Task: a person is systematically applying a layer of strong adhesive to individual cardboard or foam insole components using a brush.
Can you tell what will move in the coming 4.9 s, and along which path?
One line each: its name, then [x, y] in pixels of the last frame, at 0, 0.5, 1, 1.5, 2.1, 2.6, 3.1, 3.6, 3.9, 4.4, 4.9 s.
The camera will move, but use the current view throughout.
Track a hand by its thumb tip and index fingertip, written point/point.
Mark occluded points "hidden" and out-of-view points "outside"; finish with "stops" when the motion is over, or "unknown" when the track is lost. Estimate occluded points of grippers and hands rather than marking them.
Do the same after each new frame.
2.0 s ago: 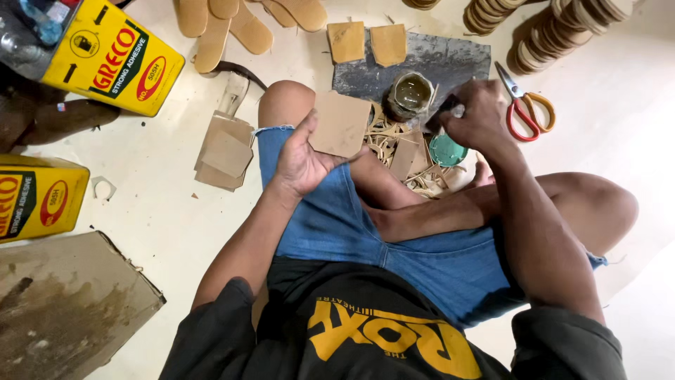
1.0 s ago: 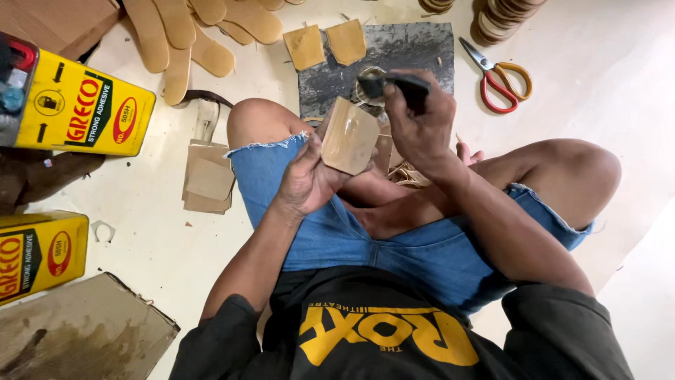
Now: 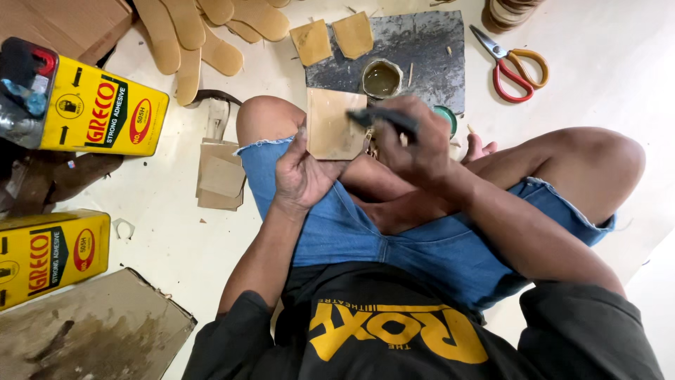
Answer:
black glue brush: [382, 118] [370, 145] [388, 97] [373, 99] [360, 143] [380, 98] [380, 142] [363, 132] [419, 65] [400, 72] [387, 99]
small tan heel piece: [335, 125] [327, 124] [340, 127] [354, 128] [337, 117] [337, 118] [323, 116] [326, 117] [291, 102] [288, 119] [307, 120]
left hand: [306, 132]/[322, 104] [297, 132]/[325, 106] [318, 143]/[342, 106] [330, 133]/[353, 111] [316, 121]/[337, 113] [304, 116]/[337, 108] [291, 112]/[323, 111] [295, 112]/[326, 105] [263, 111]/[291, 93] [267, 127]/[286, 108] [302, 144]/[298, 100]
right hand: [377, 119]/[373, 110] [367, 140]/[362, 138] [387, 97]/[379, 91] [368, 105]/[363, 98] [353, 143]/[348, 139] [375, 100]/[370, 103] [367, 139]/[367, 137] [364, 133]/[354, 125] [411, 68]/[407, 79] [392, 74]/[390, 63] [385, 99]/[380, 98]

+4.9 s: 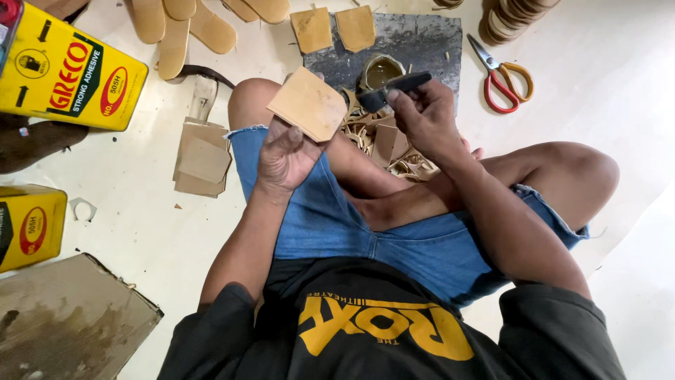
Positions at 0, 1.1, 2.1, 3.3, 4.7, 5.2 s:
black glue brush: [392, 91] [423, 89] [392, 97] [390, 111] [542, 1] [484, 11]
small tan heel piece: [308, 104] [367, 120] [358, 134] [318, 84] [396, 18] [396, 18]
left hand: [302, 128]/[299, 83] [375, 155]/[350, 86] [345, 136]/[359, 110] [303, 89]/[317, 73] [567, 97]/[590, 61] [438, 167]/[440, 65]
right hand: [390, 91]/[386, 89] [420, 92]/[411, 86] [384, 100]/[377, 94] [389, 117]/[380, 107] [541, 2]/outside [482, 11]/[488, 6]

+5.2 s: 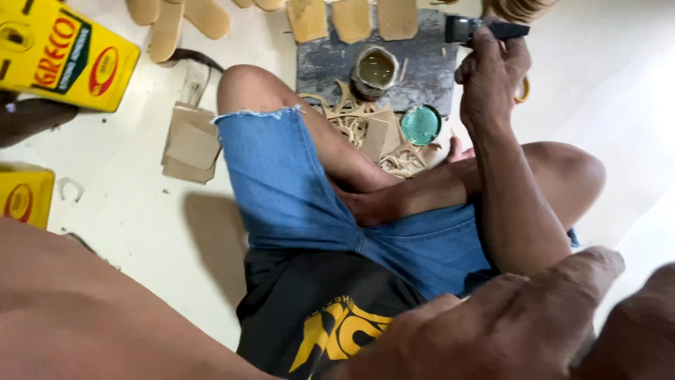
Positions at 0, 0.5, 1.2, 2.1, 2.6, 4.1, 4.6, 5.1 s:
black glue brush: [484, 30] [459, 53] [431, 63] [413, 73] [368, 107] [385, 98] [382, 112] [392, 104]
small tan heel piece: [193, 146] [193, 146] [194, 154] [268, 117] [334, 114] [330, 130] stops
left hand: [423, 189]/[428, 89] [172, 143]/[134, 125] [208, 165]/[172, 160] [233, 124]/[278, 100] [301, 107]/[332, 89] [300, 136]/[321, 105] [292, 132]/[312, 100] [297, 144]/[317, 105]
right hand: [482, 29]/[488, 24] [459, 57]/[471, 51] [426, 62]/[427, 75] [410, 85]/[413, 66] [362, 112]/[362, 102] [384, 98]/[385, 92] [378, 112]/[381, 106] [389, 107]/[393, 113]

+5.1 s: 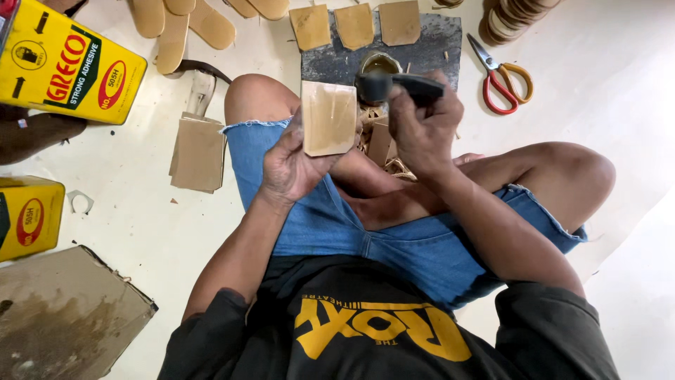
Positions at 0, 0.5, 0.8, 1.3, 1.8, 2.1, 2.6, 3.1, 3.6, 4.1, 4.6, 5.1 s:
black glue brush: [397, 88] [390, 89] [377, 115] [384, 117] [384, 104] [393, 87] [387, 129] [384, 115] [397, 89] [403, 100] [396, 89] [420, 51]
small tan heel piece: [328, 118] [351, 121] [357, 131] [348, 122] [345, 111] [349, 110] [336, 101] [337, 99] [341, 95] [334, 82] [345, 78] [317, 78]
left hand: [301, 133]/[320, 94] [339, 144]/[338, 99] [342, 143]/[342, 104] [326, 124]/[338, 97] [321, 111]/[337, 89] [321, 109]/[342, 93] [306, 94]/[335, 91] [310, 91]/[338, 92] [311, 95]/[337, 81] [323, 98]/[310, 70] [339, 92]/[324, 60] [313, 85]/[296, 62]
right hand: [393, 91]/[397, 97] [386, 86]/[397, 104] [372, 113]/[371, 99] [377, 121]/[372, 115] [382, 105]/[379, 100] [390, 88]/[390, 97] [380, 127]/[382, 123] [384, 113]/[380, 102] [395, 89]/[401, 99] [402, 101]/[400, 103] [399, 88]/[395, 89] [417, 52]/[421, 55]

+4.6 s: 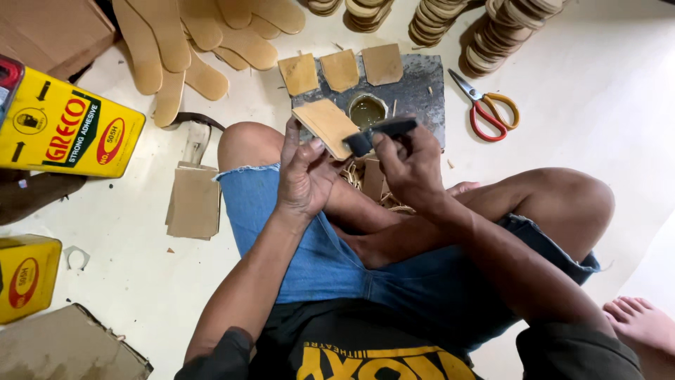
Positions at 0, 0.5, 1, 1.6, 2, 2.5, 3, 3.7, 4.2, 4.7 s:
black glue brush: [378, 134] [399, 96] [392, 110] [378, 133] [369, 157] [388, 122] [414, 112] [585, 39] [568, 37] [546, 44]
small tan heel piece: [327, 128] [301, 128] [312, 137] [339, 150] [337, 155] [356, 172] [373, 167] [436, 82] [436, 57] [430, 58]
left hand: [322, 141]/[306, 112] [297, 136]/[280, 115] [287, 145]/[306, 121] [314, 154]/[335, 129] [310, 153]/[338, 140] [333, 163]/[357, 142] [346, 162]/[368, 134] [416, 81]/[427, 87] [430, 72]/[413, 75] [282, 98]/[317, 96]
right hand: [381, 133]/[377, 133] [396, 98]/[400, 100] [389, 115]/[397, 114] [374, 133]/[376, 126] [356, 155]/[360, 147] [384, 124]/[389, 114] [405, 107]/[413, 111] [579, 37]/[576, 44] [561, 37]/[558, 42] [541, 38]/[541, 39]

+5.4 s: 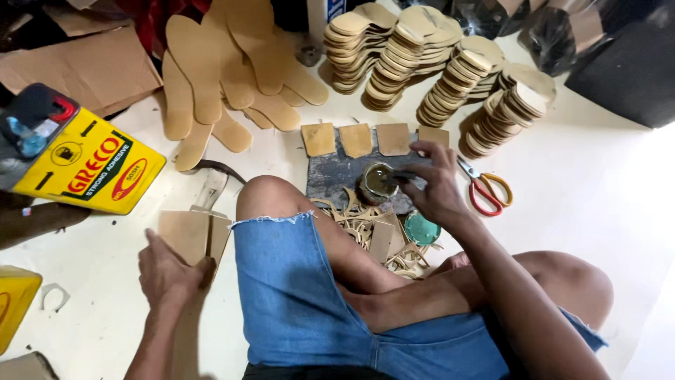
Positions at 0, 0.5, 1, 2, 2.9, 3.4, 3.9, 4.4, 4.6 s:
black glue brush: [406, 175] [400, 167] [417, 186] [424, 183] [415, 192] [400, 203] [407, 192] [414, 185] [412, 178]
long tan rectangular piece: [184, 239] [255, 229] [343, 213] [383, 226] [363, 218] [359, 209] [362, 201] [355, 203] [358, 220]
left hand: [210, 259]/[143, 230] [228, 230]/[266, 196] [334, 193]/[360, 193] [381, 183]/[401, 178] [356, 191]/[382, 194] [346, 180]/[375, 183] [334, 171]/[378, 178] [350, 175]/[376, 181] [355, 183]/[379, 193]
right hand: [396, 184]/[395, 175] [402, 170]/[399, 167] [413, 187]/[408, 180] [420, 185]/[419, 182] [414, 194]/[410, 188] [398, 207]/[393, 198] [407, 195]/[402, 187] [414, 187]/[411, 191] [411, 179]/[407, 170]

